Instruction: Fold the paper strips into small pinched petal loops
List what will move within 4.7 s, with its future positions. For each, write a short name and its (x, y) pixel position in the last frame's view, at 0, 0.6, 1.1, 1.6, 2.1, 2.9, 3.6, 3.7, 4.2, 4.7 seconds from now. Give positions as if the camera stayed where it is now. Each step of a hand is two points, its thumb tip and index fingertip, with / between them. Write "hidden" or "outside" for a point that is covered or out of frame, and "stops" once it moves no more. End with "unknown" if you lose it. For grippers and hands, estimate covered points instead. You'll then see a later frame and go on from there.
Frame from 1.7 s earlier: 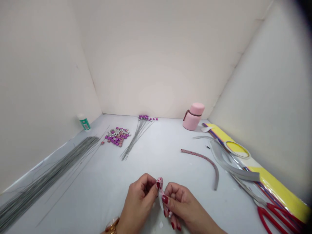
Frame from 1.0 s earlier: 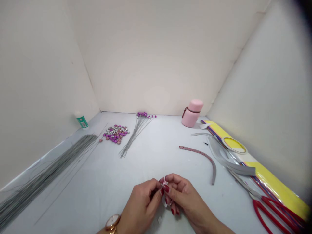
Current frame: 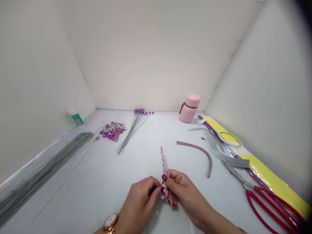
pink patterned paper strip: (165, 177) (171, 173) (169, 177) (168, 176) (168, 176) (170, 177) (165, 174) (165, 174) (165, 177) (162, 173)
left hand: (161, 187)/(163, 197) (165, 186)/(171, 195) (165, 194)/(169, 203) (165, 192)/(172, 196) (166, 190)/(171, 191) (166, 191)/(172, 192) (165, 185)/(166, 187) (165, 185)/(167, 188) (168, 188)/(170, 193) (164, 184)/(164, 187)
right hand: (164, 173)/(165, 185) (166, 173)/(165, 183) (164, 174)/(167, 186) (165, 173)/(166, 187) (165, 174)/(167, 186) (165, 174)/(170, 187) (165, 178)/(168, 193) (165, 178)/(167, 192) (165, 172)/(167, 185) (168, 175)/(162, 170)

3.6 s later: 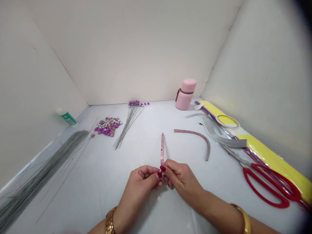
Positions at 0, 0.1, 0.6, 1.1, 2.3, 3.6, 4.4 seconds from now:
pink patterned paper strip: (162, 163) (162, 163) (162, 166) (159, 163) (156, 165) (156, 173) (159, 176)
left hand: (162, 174)/(164, 176) (163, 174)/(165, 176) (166, 177)/(168, 181) (162, 173)/(162, 175) (158, 171)/(157, 176) (154, 167)/(157, 165) (152, 172)/(161, 169)
right hand: (162, 167)/(166, 181) (162, 167)/(166, 180) (162, 161)/(164, 173) (165, 164)/(159, 160) (158, 173)/(151, 171) (156, 176)/(158, 180) (157, 171)/(158, 178)

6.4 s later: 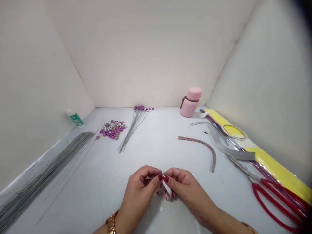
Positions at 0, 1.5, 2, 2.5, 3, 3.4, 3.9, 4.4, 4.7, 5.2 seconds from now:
pink patterned paper strip: (166, 186) (162, 185) (165, 185) (162, 178) (162, 178) (166, 180) (163, 177) (165, 183) stops
left hand: (162, 175)/(162, 177) (160, 177)/(164, 176) (162, 177)/(169, 176) (160, 174)/(161, 174) (159, 173)/(160, 173) (161, 179)/(167, 177) (161, 173)/(162, 175) (159, 176)/(164, 176) (160, 178)/(165, 175) (162, 173)/(166, 174)

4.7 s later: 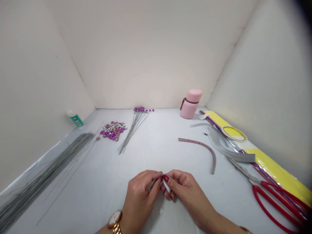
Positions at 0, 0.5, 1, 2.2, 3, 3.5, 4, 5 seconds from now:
pink patterned paper strip: (165, 184) (165, 184) (163, 182) (163, 181) (164, 180) (163, 182) (162, 177) (162, 180)
left hand: (160, 180)/(165, 177) (162, 175)/(165, 175) (158, 175)/(161, 176) (160, 173)/(162, 175) (160, 180)/(168, 174) (161, 176)/(164, 176) (161, 173)/(161, 171) (163, 177)/(163, 179)
right hand: (163, 175)/(163, 186) (163, 176)/(161, 183) (162, 177)/(162, 185) (162, 178)/(162, 185) (165, 174)/(161, 178) (163, 179)/(160, 181) (163, 178)/(163, 182) (163, 179)/(165, 184)

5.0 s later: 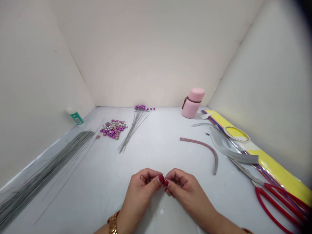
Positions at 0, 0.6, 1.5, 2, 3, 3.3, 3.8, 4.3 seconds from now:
left hand: (165, 177)/(165, 179) (163, 175)/(166, 178) (166, 176)/(169, 175) (167, 177)/(170, 177) (170, 178)/(169, 179) (169, 179)/(170, 179) (172, 181)/(169, 179) (167, 177)/(165, 176)
right hand: (164, 179)/(166, 185) (165, 180)/(165, 178) (167, 175)/(168, 177) (168, 173)/(169, 176) (169, 172)/(169, 171) (170, 172)/(168, 170) (170, 175)/(167, 171) (167, 177)/(167, 179)

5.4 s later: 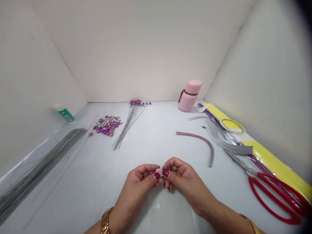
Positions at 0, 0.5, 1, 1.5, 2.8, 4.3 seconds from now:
left hand: (162, 172)/(161, 169) (163, 174)/(163, 171) (163, 174)/(162, 171) (165, 175)/(164, 173) (164, 175)/(166, 174) (161, 179)/(164, 175)
right hand: (163, 170)/(165, 171) (162, 173)/(162, 173) (162, 171)/(164, 172) (162, 171)/(164, 172) (163, 171)/(165, 171) (163, 169)/(163, 179)

